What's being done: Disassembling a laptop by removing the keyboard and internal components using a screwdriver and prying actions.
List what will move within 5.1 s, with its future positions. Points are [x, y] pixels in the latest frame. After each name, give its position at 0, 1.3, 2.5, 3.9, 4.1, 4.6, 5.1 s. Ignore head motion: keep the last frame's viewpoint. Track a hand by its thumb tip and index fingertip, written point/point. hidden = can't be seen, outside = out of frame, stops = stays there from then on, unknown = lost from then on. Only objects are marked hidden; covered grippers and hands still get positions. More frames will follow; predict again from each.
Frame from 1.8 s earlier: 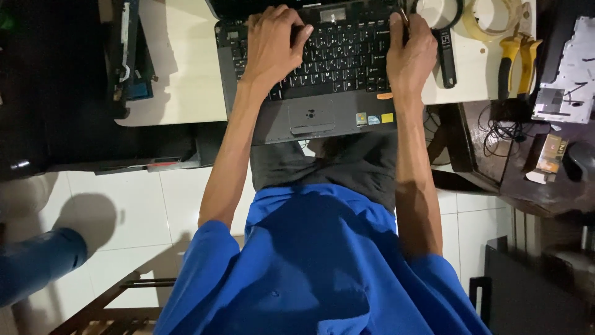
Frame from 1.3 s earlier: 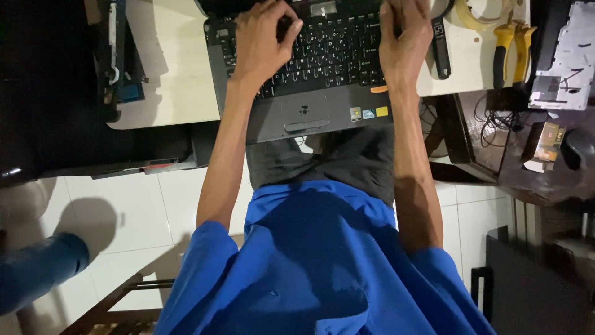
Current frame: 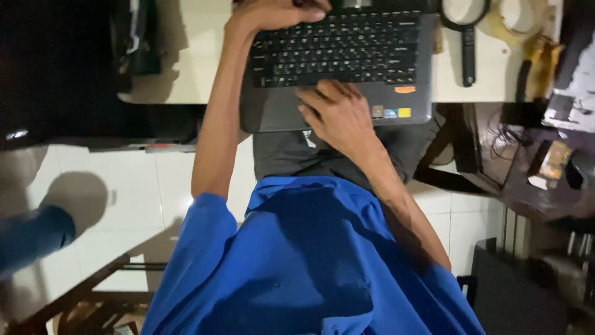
small screwdriver: hidden [435, 32] [433, 39] [432, 38] [429, 36] [434, 35] [431, 4]
right hand: [304, 105]/[301, 96] [419, 36]/[423, 49] [419, 37]/[425, 38] [415, 39]/[419, 50] [414, 36]/[420, 39] [418, 31]/[422, 40] [424, 7]/[420, 22]

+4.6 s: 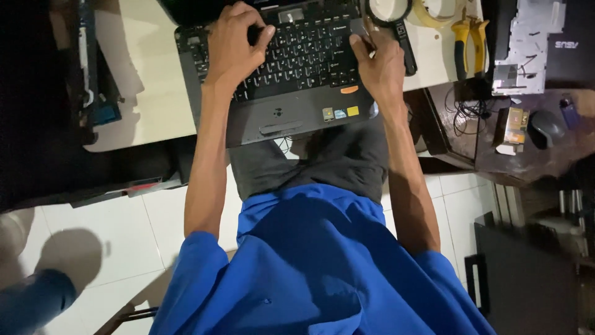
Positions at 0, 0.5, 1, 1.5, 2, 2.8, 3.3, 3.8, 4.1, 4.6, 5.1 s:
small screwdriver: [368, 37] [358, 11] [357, 11] [359, 14] [361, 14] [361, 12] [364, 16] [358, 21] [360, 20] [363, 25] [358, 15]
left hand: [271, 29]/[262, 31] [226, 36]/[225, 33] [188, 61]/[192, 60] [190, 64]/[194, 57] [190, 64]/[196, 56] [198, 61]/[193, 52] [198, 61]/[193, 59] [188, 63]/[196, 57] [187, 67]/[196, 58] [188, 65]/[196, 55] [220, 69]/[195, 52]
right hand: [353, 37]/[360, 43] [353, 15]/[354, 28] [355, 11]/[360, 34] [356, 11]/[363, 33] [358, 12]/[364, 34] [357, 11]/[364, 32] [360, 10]/[356, 23] [351, 12]/[360, 35] [352, 11]/[358, 31] [352, 19]/[345, 19] [348, 10]/[342, 13]

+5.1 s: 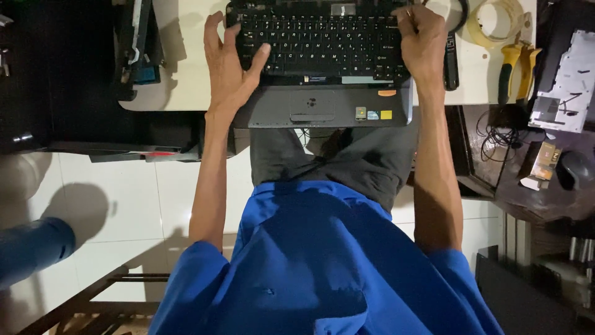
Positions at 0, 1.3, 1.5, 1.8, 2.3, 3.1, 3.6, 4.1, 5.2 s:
black laptop keyboard: [320, 47] [322, 38] [323, 42] [325, 43] [326, 35] [327, 16] [325, 15] [328, 15] [329, 18]
small screwdriver: [411, 19] [411, 15] [409, 20] [411, 20] [414, 10] [421, 1] [421, 10] [345, 66] [332, 59]
left hand: [266, 49]/[244, 28] [275, 57]/[268, 27] [277, 64]/[272, 21] [283, 77]/[275, 0] [282, 77]/outside [285, 59]/outside [288, 56]/outside [293, 55]/outside [292, 55]/outside
right hand: [403, 12]/[395, 14] [395, 16]/[397, 8] [394, 20]/[396, 19] [394, 17]/[407, 27] [398, 9]/outside [397, 5]/outside [401, 7]/outside [345, 65]/[340, 57] [325, 57]/[328, 62]

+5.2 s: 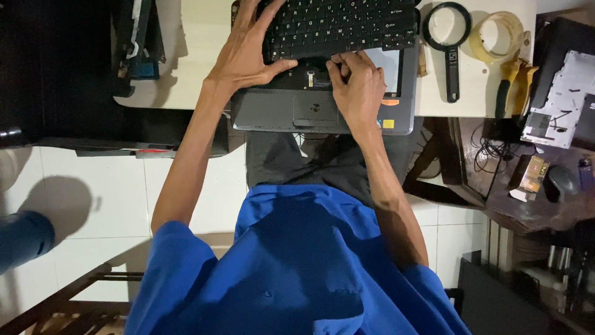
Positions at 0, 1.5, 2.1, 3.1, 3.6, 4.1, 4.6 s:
black laptop keyboard: [338, 24] [340, 27] [339, 40] [332, 40] stops
small screwdriver: [338, 65] [374, 72] [409, 64] [405, 67] [383, 100] [327, 92] [364, 86]
left hand: [298, 59]/outside [298, 61]/[287, 1] [295, 76]/[289, 15] [291, 69]/[282, 24] [292, 65]/[279, 23] stops
right hand: [331, 63]/[334, 68] [371, 71]/[374, 62] [403, 72]/[412, 45] [400, 66]/[409, 55] [375, 86]/[384, 85] [335, 84]/[321, 78] [348, 78]/[358, 77]

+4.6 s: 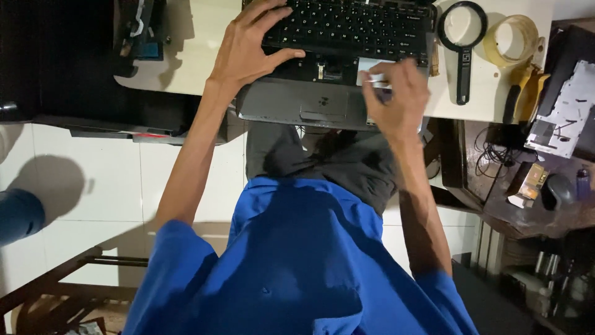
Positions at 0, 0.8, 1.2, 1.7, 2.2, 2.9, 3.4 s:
black laptop keyboard: [346, 30] [344, 27] [351, 26] [354, 35] [351, 31] [350, 41] [348, 45]
small screwdriver: [377, 81] [400, 60] [413, 72] [429, 85] [437, 59] [431, 63] [433, 66]
left hand: [303, 53]/[291, 9] [313, 75]/[306, 43] [321, 61]/outside [321, 51]/[330, 4] [321, 63]/outside [319, 76]/outside [320, 67]/outside
right hand: [361, 72]/[371, 72] [397, 56]/[401, 54] [392, 55]/[427, 44] [397, 75]/[437, 67] [427, 71]/[436, 39] [411, 75]/[423, 76] [411, 78]/[421, 74]

